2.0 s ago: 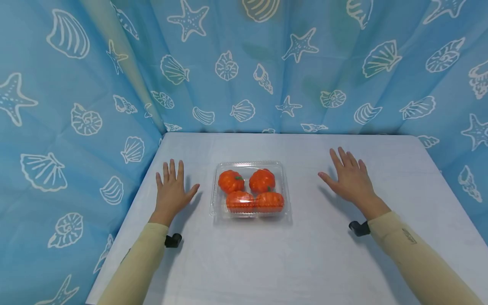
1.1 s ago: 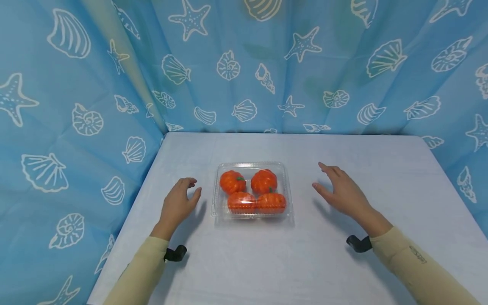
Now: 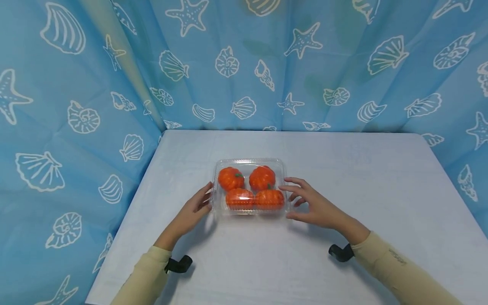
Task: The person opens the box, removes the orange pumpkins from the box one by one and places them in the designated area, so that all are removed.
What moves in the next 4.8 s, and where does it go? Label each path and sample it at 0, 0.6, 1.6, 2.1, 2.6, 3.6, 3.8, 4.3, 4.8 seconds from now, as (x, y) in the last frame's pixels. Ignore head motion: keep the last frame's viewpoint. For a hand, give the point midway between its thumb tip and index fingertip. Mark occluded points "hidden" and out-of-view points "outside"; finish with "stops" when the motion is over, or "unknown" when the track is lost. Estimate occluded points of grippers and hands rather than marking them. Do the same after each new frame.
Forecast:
right hand: (285, 201) (280, 196) (279, 196) (279, 195) (278, 194) (275, 193) (276, 193) (278, 192) (280, 190)

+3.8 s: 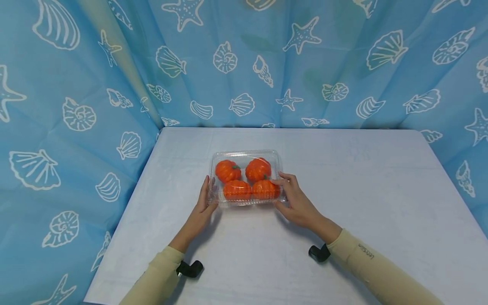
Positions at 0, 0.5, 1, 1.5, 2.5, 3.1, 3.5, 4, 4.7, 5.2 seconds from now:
right hand: (275, 190) (277, 189) (279, 187) (278, 190) (284, 188) (286, 168) (287, 150) (287, 131) (283, 124) (286, 122)

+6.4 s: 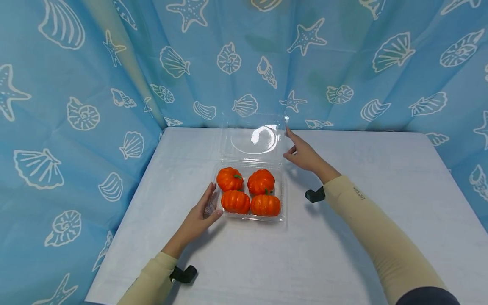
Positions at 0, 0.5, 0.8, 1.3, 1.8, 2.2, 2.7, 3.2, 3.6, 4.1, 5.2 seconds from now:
right hand: (287, 141) (286, 150) (286, 152) (290, 153) (286, 167) (277, 186) (269, 199) stops

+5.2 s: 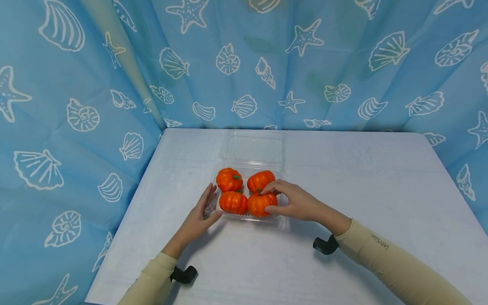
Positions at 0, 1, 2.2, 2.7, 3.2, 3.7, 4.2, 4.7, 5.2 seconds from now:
small orange pumpkin: (262, 204) (268, 195) (282, 182) (294, 175) (305, 170) stops
right hand: (267, 201) (273, 195) (287, 185) (299, 179) (309, 174) (311, 174) stops

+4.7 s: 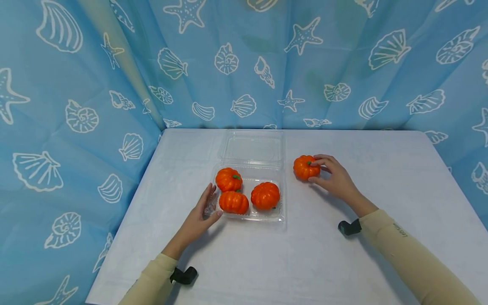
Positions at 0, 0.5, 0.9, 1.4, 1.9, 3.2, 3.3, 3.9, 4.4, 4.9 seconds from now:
right hand: (312, 171) (313, 171) (310, 169) (291, 179) (274, 190) (261, 193) stops

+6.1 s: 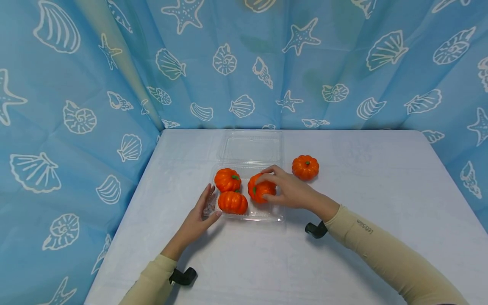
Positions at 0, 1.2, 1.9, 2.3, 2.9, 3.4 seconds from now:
small orange pumpkin: (262, 188) (275, 179) (293, 174) (309, 169) (333, 167) (332, 168)
right hand: (264, 190) (279, 178) (298, 171) (316, 166) (337, 163) (337, 163)

